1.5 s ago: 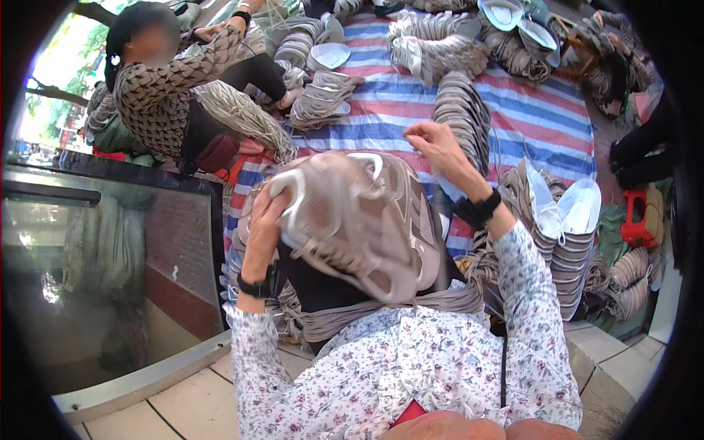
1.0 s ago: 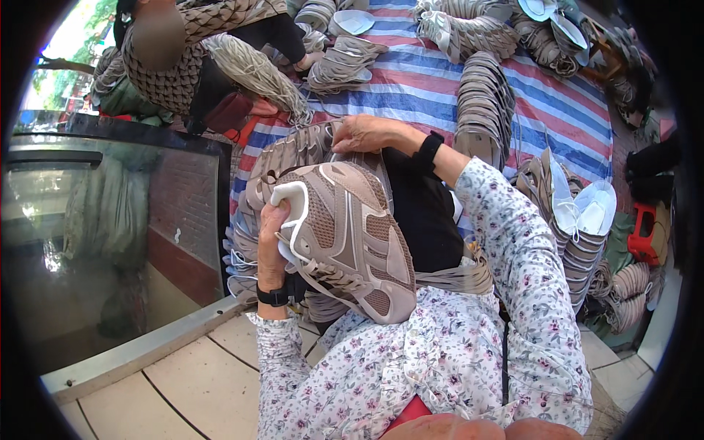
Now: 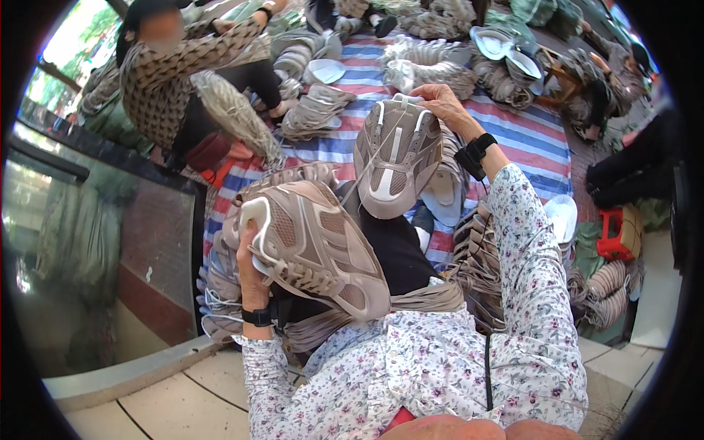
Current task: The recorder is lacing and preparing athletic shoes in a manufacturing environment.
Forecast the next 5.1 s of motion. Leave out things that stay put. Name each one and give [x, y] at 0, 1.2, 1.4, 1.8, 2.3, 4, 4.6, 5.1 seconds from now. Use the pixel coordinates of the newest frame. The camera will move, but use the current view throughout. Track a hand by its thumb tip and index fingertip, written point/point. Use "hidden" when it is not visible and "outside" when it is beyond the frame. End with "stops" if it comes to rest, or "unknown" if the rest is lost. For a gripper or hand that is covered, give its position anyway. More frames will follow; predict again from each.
stack of laced taupe shoe uppers: [317, 247] [356, 234] [373, 219] [360, 235] [364, 241] hidden hidden hidden
taupe mesh sneaker upper: [396, 156] [504, 203] [477, 168] [391, 197] [383, 194] [395, 222] [384, 225] [375, 211]
left hand: [250, 231]/[261, 218] [318, 185]/[331, 178] [333, 176]/[340, 166] [333, 182]/[345, 179] [337, 177]/[353, 179] [347, 168]/[350, 172] [348, 198]/[347, 176] [310, 213]/[311, 201]
right hand: [413, 103]/[408, 99] [514, 162]/[506, 144] [489, 144]/[480, 125] [378, 121]/[366, 116] [370, 126]/[361, 120] [380, 150]/[372, 165] [368, 158]/[360, 167] [370, 273]/[356, 271]

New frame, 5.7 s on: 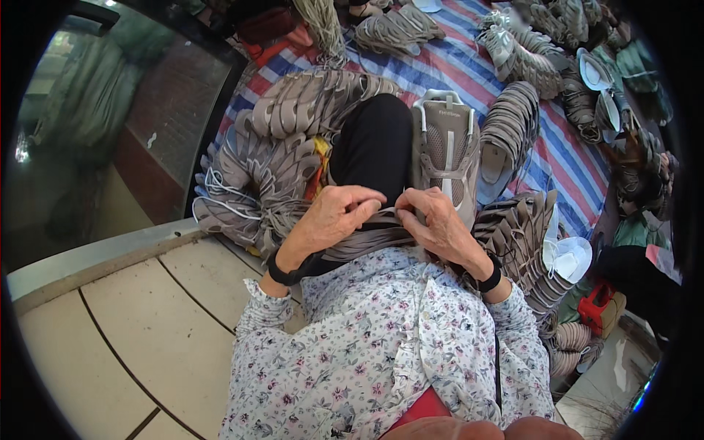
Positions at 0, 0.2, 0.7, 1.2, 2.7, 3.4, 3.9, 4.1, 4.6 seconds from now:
flat taupe shoelace: [389, 208] [390, 208] [380, 171] [420, 146] [445, 191] [379, 185] [394, 193] [397, 197] [409, 203]
left hand: [373, 206]/[379, 200] [376, 211]/[380, 208] [323, 167]/[332, 171] [257, 152]/[261, 157] [176, 123]/[185, 125] [130, 131]/[135, 119] [291, 169]/[299, 163] [317, 182]/[324, 180] [353, 185]/[358, 190]
right hand: [403, 211]/[404, 209] [405, 211]/[404, 209] [446, 177]/[434, 171] [602, 194]/[604, 180] [552, 227]/[551, 229] [550, 227]/[551, 223] [463, 172]/[461, 171] [468, 180]/[465, 178] [473, 180]/[472, 179]

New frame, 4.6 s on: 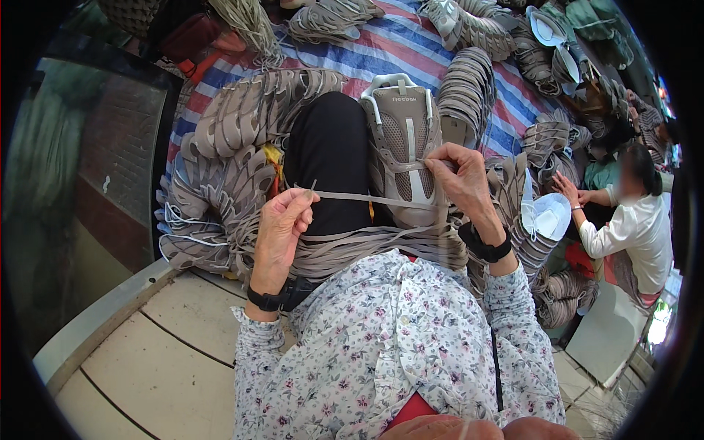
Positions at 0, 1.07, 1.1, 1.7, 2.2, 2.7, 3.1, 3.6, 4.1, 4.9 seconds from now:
flat taupe shoelace: [368, 198] [369, 197] [369, 197] [358, 184] [371, 188] [320, 149] [282, 196] [253, 209] [242, 214] [395, 148]
left hand: [308, 192]/[314, 196] [311, 184]/[318, 189] [311, 184]/[318, 189] [316, 173]/[327, 174] [362, 140]/[376, 133] [180, 152]/[186, 145] [68, 300]/[70, 296] unknown
right hand: [430, 161]/[430, 160] [417, 161]/[418, 158] [419, 161]/[419, 157] [404, 170]/[396, 163] [376, 127]/[376, 123] [419, 116]/[418, 113] [420, 134]/[417, 133] [393, 153]/[387, 152] [376, 162]/[373, 164] [557, 179]/[553, 173]

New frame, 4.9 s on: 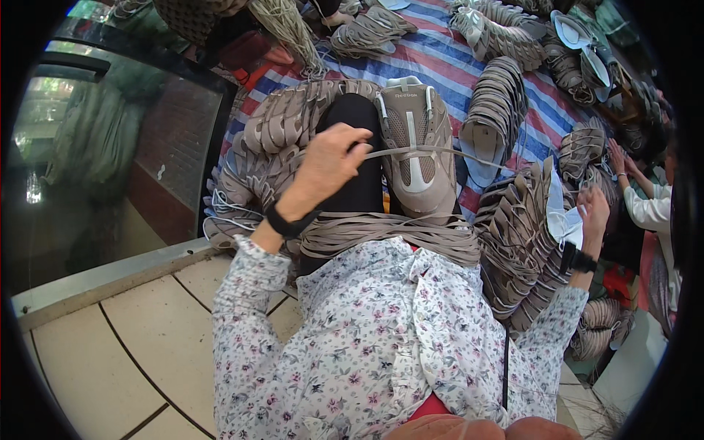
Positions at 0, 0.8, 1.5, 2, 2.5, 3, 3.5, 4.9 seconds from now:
taupe mesh sneaker upper: [416, 148] [416, 148] [416, 148] [416, 148] [416, 148] [416, 148] [416, 148] [426, 136]
flat taupe shoelace: [424, 150] [391, 154] [344, 158] [382, 166] [405, 159] [416, 167] [409, 169] [409, 157]
left hand: [365, 146]/[369, 137] [354, 149]/[348, 159] [273, 197]/[274, 208] [273, 221]/[275, 227] [399, 168]/[406, 155] [405, 164]/[402, 172] [399, 162]/[393, 168] [404, 169]/[401, 154]
right hand: [593, 187]/[589, 182] [439, 108]/[431, 107] [400, 114]/[400, 116] [503, 109]/[504, 112] [415, 158]/[415, 154] [427, 159]/[434, 156] [419, 159]/[425, 155] [417, 154]/[415, 147]

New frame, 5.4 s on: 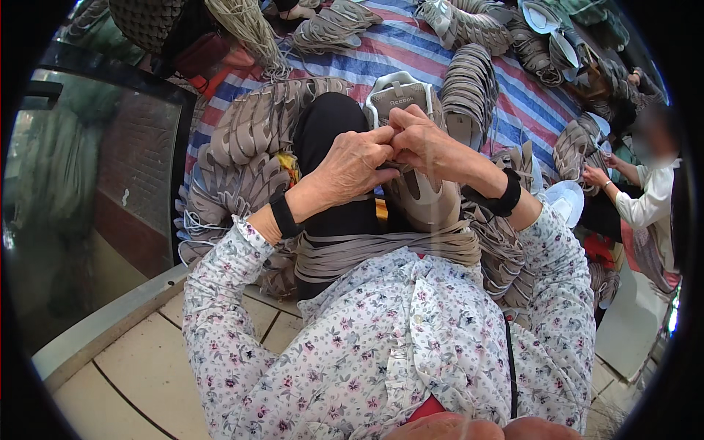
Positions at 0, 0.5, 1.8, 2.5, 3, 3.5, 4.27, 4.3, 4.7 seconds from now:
flat taupe shoelace: [396, 162] [397, 160] [411, 153] [414, 152] [417, 145] [418, 151] [474, 174] [474, 175] [452, 168]
left hand: [393, 174]/[389, 159] [394, 171]/[391, 159] [397, 176]/[394, 166] [391, 169]/[389, 159] [387, 184]/[388, 173] [378, 156]/[385, 135] [404, 147]/[414, 123] [406, 148]/[416, 124] [414, 134]/[423, 131]
right hand: [400, 159]/[399, 157] [401, 153]/[402, 153] [433, 138]/[432, 129] [420, 128]/[419, 132] [499, 72]/[497, 74] [506, 47]/[504, 42] [576, 226]/[576, 231] [583, 235]/[582, 239] [605, 278]/[602, 279]

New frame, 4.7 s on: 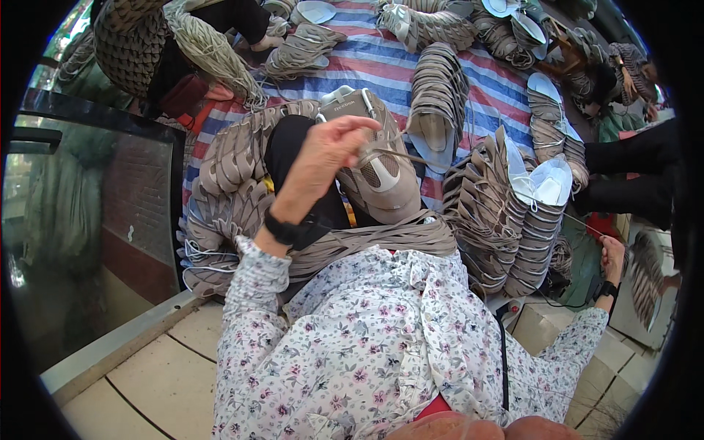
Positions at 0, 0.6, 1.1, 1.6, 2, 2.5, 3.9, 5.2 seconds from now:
flat taupe shoelace: [424, 162] [372, 152] [377, 147] [383, 150] [379, 155] [301, 173] [296, 170] [369, 144]
left hand: [368, 132]/[378, 129] [158, 182]/[163, 178] [366, 135]/[366, 119] [372, 138]/[368, 134] [370, 155]/[370, 148] [377, 161]/[376, 152] [373, 137]/[374, 139] [358, 131]/[371, 143]
right hand: [605, 237]/[602, 239] [643, 248]/[642, 240] [465, 133]/[458, 129] [397, 145]/[395, 149] [389, 155]/[389, 160] [391, 162]/[394, 165] [383, 122]/[384, 115] [392, 152]/[388, 147]

